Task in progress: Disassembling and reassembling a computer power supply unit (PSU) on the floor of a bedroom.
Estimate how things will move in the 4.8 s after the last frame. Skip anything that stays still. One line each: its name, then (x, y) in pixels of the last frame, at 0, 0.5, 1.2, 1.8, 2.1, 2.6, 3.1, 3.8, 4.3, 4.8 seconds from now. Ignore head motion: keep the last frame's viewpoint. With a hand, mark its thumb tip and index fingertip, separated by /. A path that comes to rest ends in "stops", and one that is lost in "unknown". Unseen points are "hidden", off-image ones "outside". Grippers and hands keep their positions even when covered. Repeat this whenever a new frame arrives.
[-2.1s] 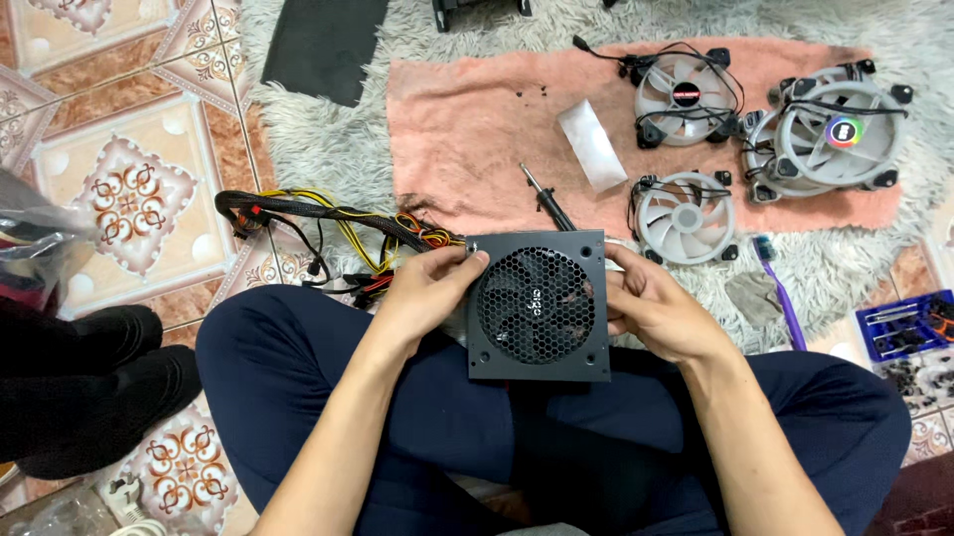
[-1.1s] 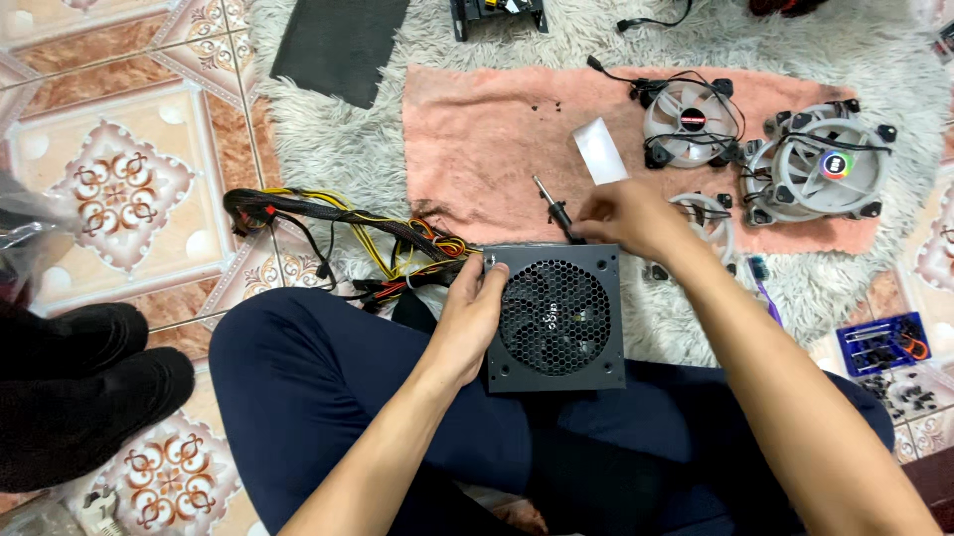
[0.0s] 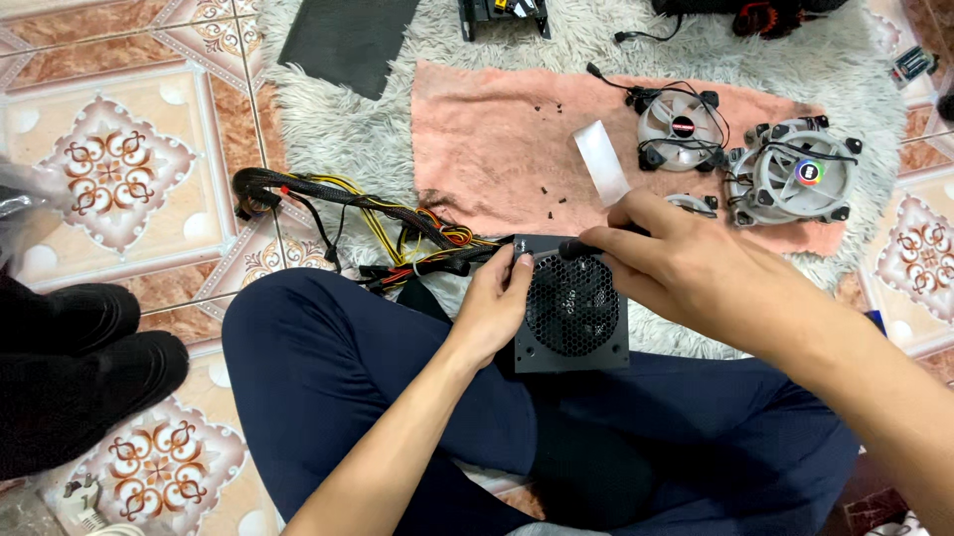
black-handled screwdriver: (581, 246) (570, 248) (560, 263) (545, 255) (550, 251) (547, 259) (551, 256) (549, 252) (559, 259) (683, 201)
left hand: (528, 257)/(537, 273) (527, 257)/(539, 269) (535, 264)/(540, 270) (533, 263)/(531, 268) (530, 265)/(527, 276) (538, 273)/(544, 259) (537, 269)/(538, 257) (536, 273)/(538, 253) (536, 270)/(538, 254) (521, 264)/(526, 267)
right hand: (613, 269)/(587, 239) (607, 269)/(578, 241) (597, 269)/(592, 279) (578, 280)/(548, 261) (557, 259)/(585, 263) (568, 278)/(558, 277) (553, 276)/(559, 247) (560, 247)/(581, 282) (566, 280)/(583, 272) (670, 221)/(674, 219)

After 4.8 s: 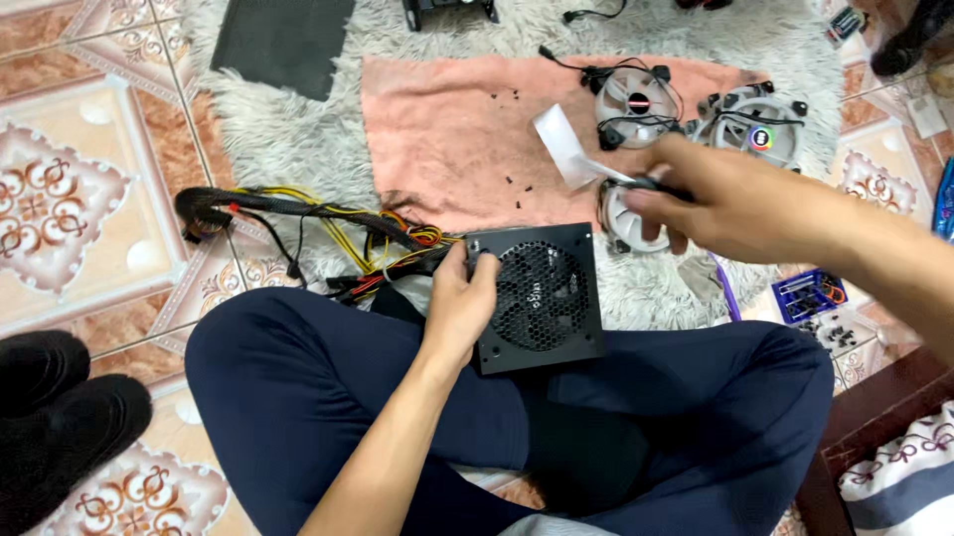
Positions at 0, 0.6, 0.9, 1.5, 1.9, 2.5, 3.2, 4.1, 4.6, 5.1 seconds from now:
black power supply unit with cables: (534, 298) (533, 299) (541, 293) (543, 282) (546, 278) (541, 291) (536, 296) stops
black-handled screwdriver: (641, 182) (622, 262) (625, 258) (556, 172) (569, 169) (593, 229) (621, 212) (612, 243) (601, 246) (609, 245)
left hand: (488, 259)/(494, 261) (479, 263)/(475, 242) (526, 234)/(514, 250) (521, 230)/(529, 241) (534, 214)/(527, 250) (530, 224)/(517, 247) (530, 229)/(517, 244) (519, 242)/(519, 241) (531, 246)/(505, 231) (527, 251)/(500, 233)
right hand: (630, 203)/(634, 199) (592, 268)/(588, 250) (592, 267)/(587, 254) (549, 185)/(552, 192) (552, 189)/(561, 178) (586, 251)/(596, 249) (594, 260)/(605, 239) (619, 253)/(605, 238) (607, 256)/(611, 261) (629, 252)/(616, 258)

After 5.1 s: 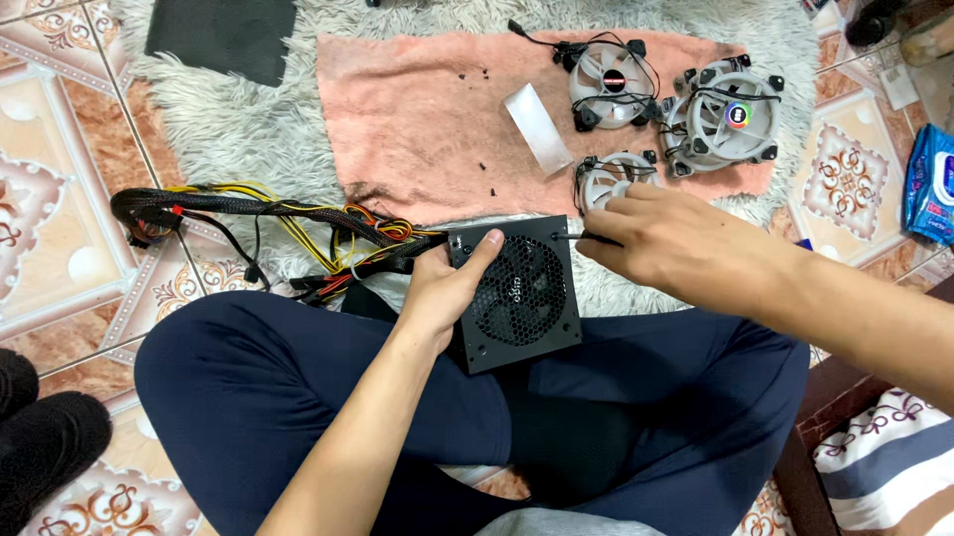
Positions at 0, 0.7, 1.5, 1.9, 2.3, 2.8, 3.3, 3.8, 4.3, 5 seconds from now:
black power supply unit with cables: (516, 293) (520, 298) (529, 308) (521, 310) (513, 312) (514, 313) (539, 317) (535, 312) (524, 294) (519, 292)
black-handled screwdriver: (590, 235) (606, 246) (633, 277) (633, 280) (638, 292) (642, 297) (664, 259) (486, 180) (653, 230) (621, 352)
left hand: (505, 242)/(477, 223) (519, 236)/(502, 231) (521, 279)/(505, 264) (502, 296)/(509, 264) (494, 300)/(495, 268) (494, 303)/(493, 280) (546, 263)/(537, 249) (499, 224)/(523, 232) (511, 291)/(524, 277) (492, 273)/(507, 279)
right hand: (612, 241)/(599, 249) (608, 264)/(612, 259) (617, 264)/(621, 287) (659, 295)/(656, 296) (636, 294)/(626, 285) (637, 311)/(653, 316) (648, 277)/(651, 269) (490, 204)/(490, 185) (616, 240)/(616, 228) (595, 352)/(602, 341)

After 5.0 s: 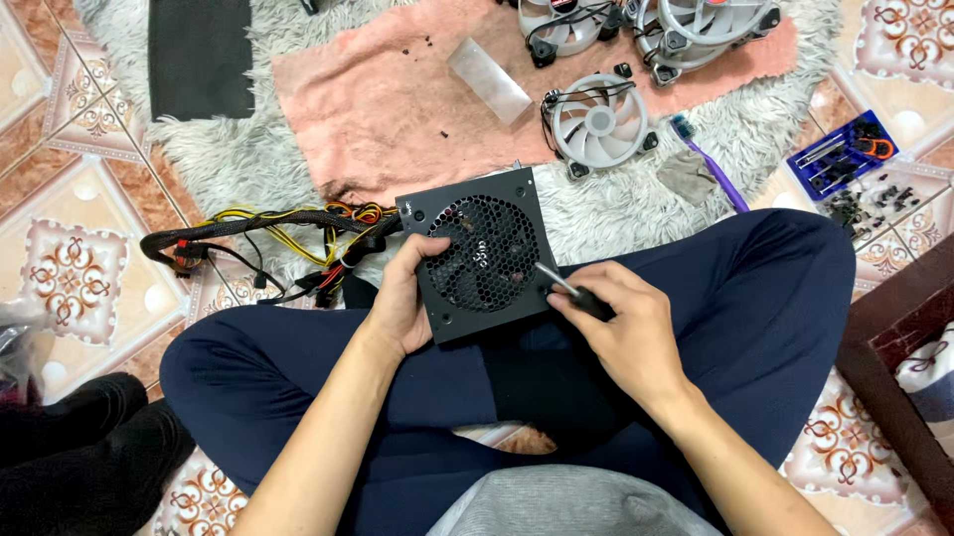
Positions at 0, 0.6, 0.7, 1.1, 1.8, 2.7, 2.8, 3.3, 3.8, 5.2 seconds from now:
black-handled screwdriver: (578, 295) (559, 275) (567, 267) (600, 280) (572, 302) (567, 296) (566, 296) (569, 301) (562, 286) (564, 294)
right hand: (552, 300)/(554, 287) (542, 296)/(556, 293) (542, 298)/(558, 285) (594, 297)/(584, 257) (584, 331)/(566, 298) (555, 305)/(565, 302) (556, 289)/(562, 314) (561, 291)/(576, 319) (559, 290)/(581, 295) (557, 307)/(570, 295)

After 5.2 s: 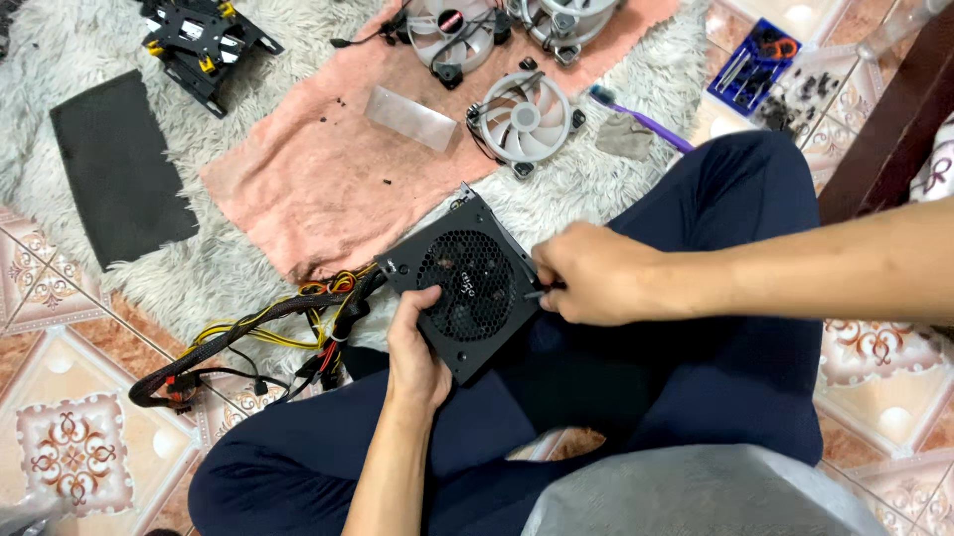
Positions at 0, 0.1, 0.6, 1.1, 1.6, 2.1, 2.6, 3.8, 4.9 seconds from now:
black power supply unit with cables: (464, 284) (462, 285) (427, 278) (406, 271) (413, 280) (417, 272) (414, 277) (417, 286) (425, 280)
black-handled screwdriver: (547, 290) (549, 288) (373, 173) (395, 144) (435, 349) (451, 307) (455, 321) (454, 329) (461, 332)
left hand: (431, 277)/(456, 272) (435, 276)/(461, 270) (370, 272)/(388, 260) (306, 275)/(373, 236) (325, 301)/(371, 250) (401, 307)/(426, 279) (435, 329)/(417, 299) (448, 335)/(428, 302) (449, 345)/(433, 305)
right hand: (545, 305)/(554, 289) (550, 300)/(554, 284) (380, 186)/(378, 177) (394, 176)/(383, 173) (434, 367)/(433, 363) (444, 348)/(443, 328) (481, 333)/(445, 310) (463, 357)/(432, 324) (485, 352)/(471, 312)

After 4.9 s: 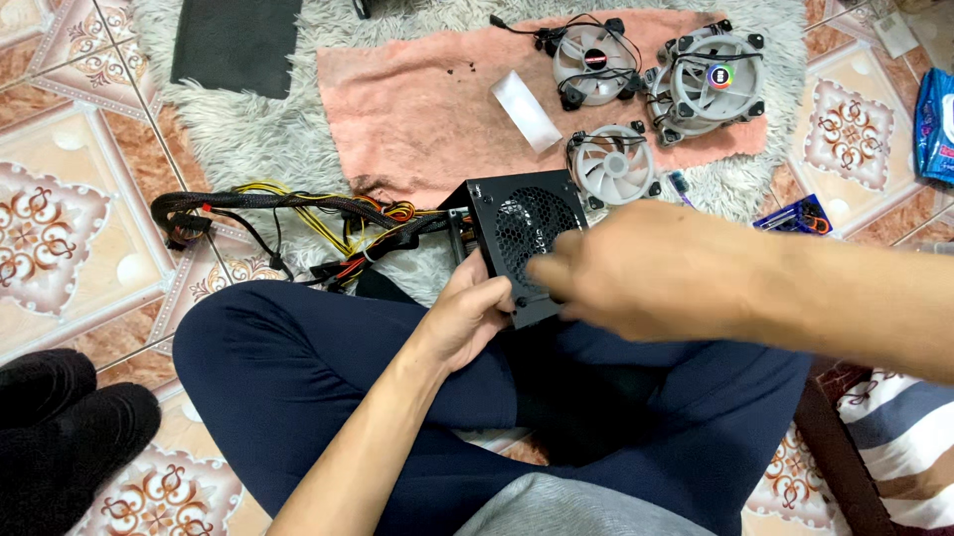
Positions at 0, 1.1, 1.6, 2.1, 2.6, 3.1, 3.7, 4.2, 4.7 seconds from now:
black power supply unit with cables: (522, 241) (526, 270) (526, 270) (527, 273) (522, 274) (522, 272) (525, 270) (527, 271) (535, 264)
black-handled screwdriver: (555, 293) (565, 238) (566, 239) (548, 249) (558, 248) (552, 254) (557, 254) (572, 261) (591, 272)
left hand: (511, 306)/(517, 265) (516, 260)/(515, 248) (518, 250)/(504, 228) (519, 257)/(517, 250) (522, 253)/(519, 261) (522, 256)/(520, 265) (525, 257)/(527, 265) (531, 262)/(526, 273) (539, 263)/(531, 265)
right hand: (567, 320)/(573, 281) (555, 244)/(553, 237) (560, 243)/(554, 243) (587, 267)/(574, 254) (602, 266)/(559, 228) (601, 256)/(560, 243) (598, 253)/(553, 230) (581, 290)/(560, 242) (584, 261)/(597, 292)

